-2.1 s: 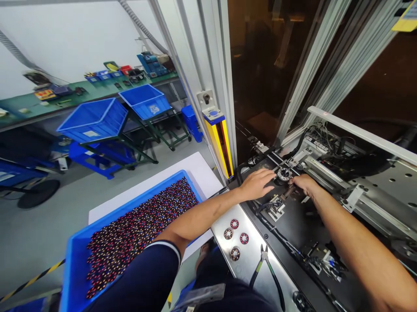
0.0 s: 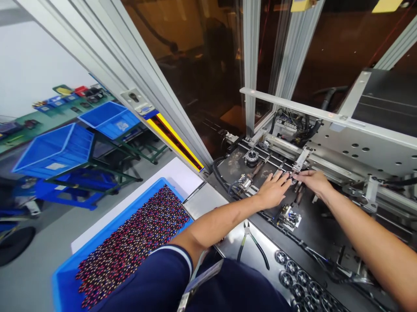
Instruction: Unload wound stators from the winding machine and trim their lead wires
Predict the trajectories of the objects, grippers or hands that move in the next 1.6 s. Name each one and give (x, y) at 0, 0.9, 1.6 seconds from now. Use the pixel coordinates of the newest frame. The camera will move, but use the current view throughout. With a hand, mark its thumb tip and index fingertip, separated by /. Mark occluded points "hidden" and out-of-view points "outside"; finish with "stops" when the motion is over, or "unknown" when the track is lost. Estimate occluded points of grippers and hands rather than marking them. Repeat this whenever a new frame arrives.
left hand: (284, 196)/(291, 181) (288, 200)/(294, 181) (341, 240)/(346, 217)
right hand: (296, 173)/(298, 175) (345, 224)/(353, 220) (344, 197)/(348, 197)

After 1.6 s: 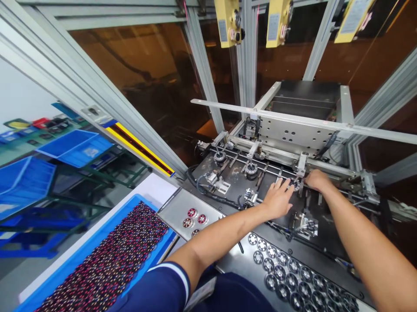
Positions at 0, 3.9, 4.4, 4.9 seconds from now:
copper-wound stator: (188, 223) (188, 223) (170, 222) outside
left hand: (291, 206)/(293, 186) (188, 224)/(184, 209) (175, 225)/(158, 217) outside

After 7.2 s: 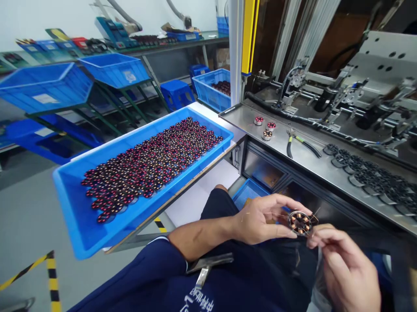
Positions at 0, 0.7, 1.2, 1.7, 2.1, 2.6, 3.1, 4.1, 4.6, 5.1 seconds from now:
copper-wound stator: (300, 223) (293, 222) (293, 229) (290, 231) (290, 228) (292, 231) (291, 230) (289, 229) (289, 234) (289, 236)
left hand: (298, 243)/(305, 210) (306, 255)/(311, 213) (299, 243)/(303, 227) (291, 234)/(302, 230) (289, 231)/(301, 225) (294, 237)/(303, 228) (293, 238)/(301, 226) (298, 247)/(300, 222) (299, 251)/(301, 225) (298, 255)/(304, 230)
right hand: (312, 243)/(311, 238) (304, 239)/(308, 246) (300, 243)/(306, 251) (290, 232)/(296, 240) (289, 227)/(295, 237) (296, 236)/(298, 242) (293, 235)/(295, 242) (304, 239)/(305, 234) (310, 238)/(305, 231) (308, 245)/(308, 252)

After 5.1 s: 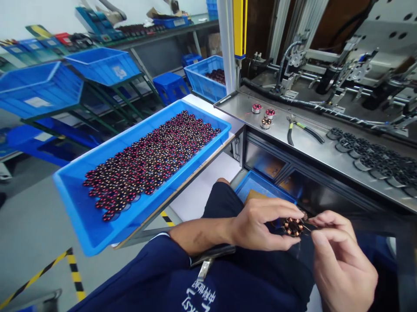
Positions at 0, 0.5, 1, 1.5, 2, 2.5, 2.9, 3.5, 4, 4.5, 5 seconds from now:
copper-wound stator: (293, 226) (293, 220) (295, 227) (295, 227) (299, 229) (302, 232) (308, 233) (310, 227) (315, 220) (314, 237) (318, 239)
left hand: (303, 245)/(309, 219) (304, 244)/(304, 214) (305, 251)/(311, 222) (299, 251)/(311, 224) (308, 255)/(321, 228) (314, 280)/(319, 239) (321, 281)/(326, 231) (319, 281)/(315, 205) (299, 232)/(320, 218) (310, 244)/(308, 231) (316, 276)/(313, 235)
right hand: (313, 235)/(313, 241) (304, 237)/(306, 235) (312, 239)/(312, 245) (309, 245)/(312, 244) (307, 246)/(325, 231) (308, 247)/(305, 250) (320, 242)/(318, 249) (321, 234)/(322, 238) (329, 230)/(329, 235) (330, 247)/(321, 248) (324, 232)/(315, 237)

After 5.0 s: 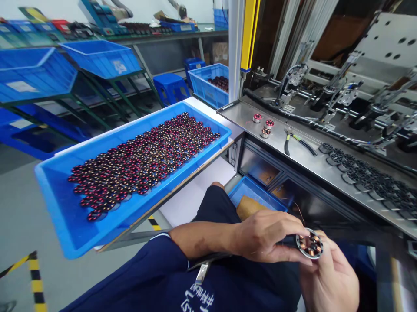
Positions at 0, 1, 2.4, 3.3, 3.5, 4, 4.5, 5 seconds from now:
copper-wound stator: (309, 244) (307, 243) (322, 232) (316, 224) (314, 219) (324, 234) (314, 234) (315, 242)
left hand: (307, 279)/(305, 240) (291, 255)/(304, 260) (312, 247)/(304, 211) (321, 250)/(309, 218) (317, 240)/(306, 214) (317, 267)/(319, 210) (322, 250)/(330, 228) (314, 252)/(332, 243)
right hand: (315, 238)/(307, 242) (317, 241)/(311, 247) (352, 251)/(348, 245) unknown

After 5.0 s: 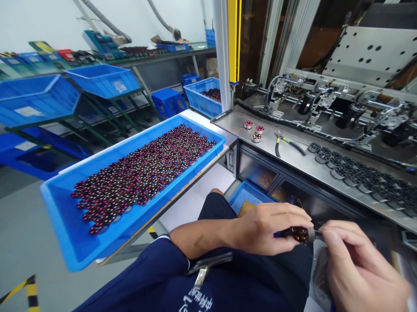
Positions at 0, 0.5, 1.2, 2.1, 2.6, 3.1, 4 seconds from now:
copper-wound stator: (302, 234) (298, 229) (292, 223) (246, 193) (241, 189) (266, 200) (266, 211)
wire cutters with green and black handles: (283, 142) (283, 142) (283, 142) (283, 142) (298, 141) (284, 241) (282, 246)
left hand: (301, 243)/(317, 233) (299, 241)/(309, 228) (300, 246)/(300, 217) (253, 206)/(252, 187) (247, 199)/(247, 183) (272, 211)/(271, 193) (272, 215)/(272, 205)
right hand: (324, 234)/(325, 239) (303, 240)/(305, 239) (306, 238)/(306, 240) (269, 146)/(288, 137) (297, 136)/(298, 144) (271, 261)/(274, 234) (276, 257)/(279, 232)

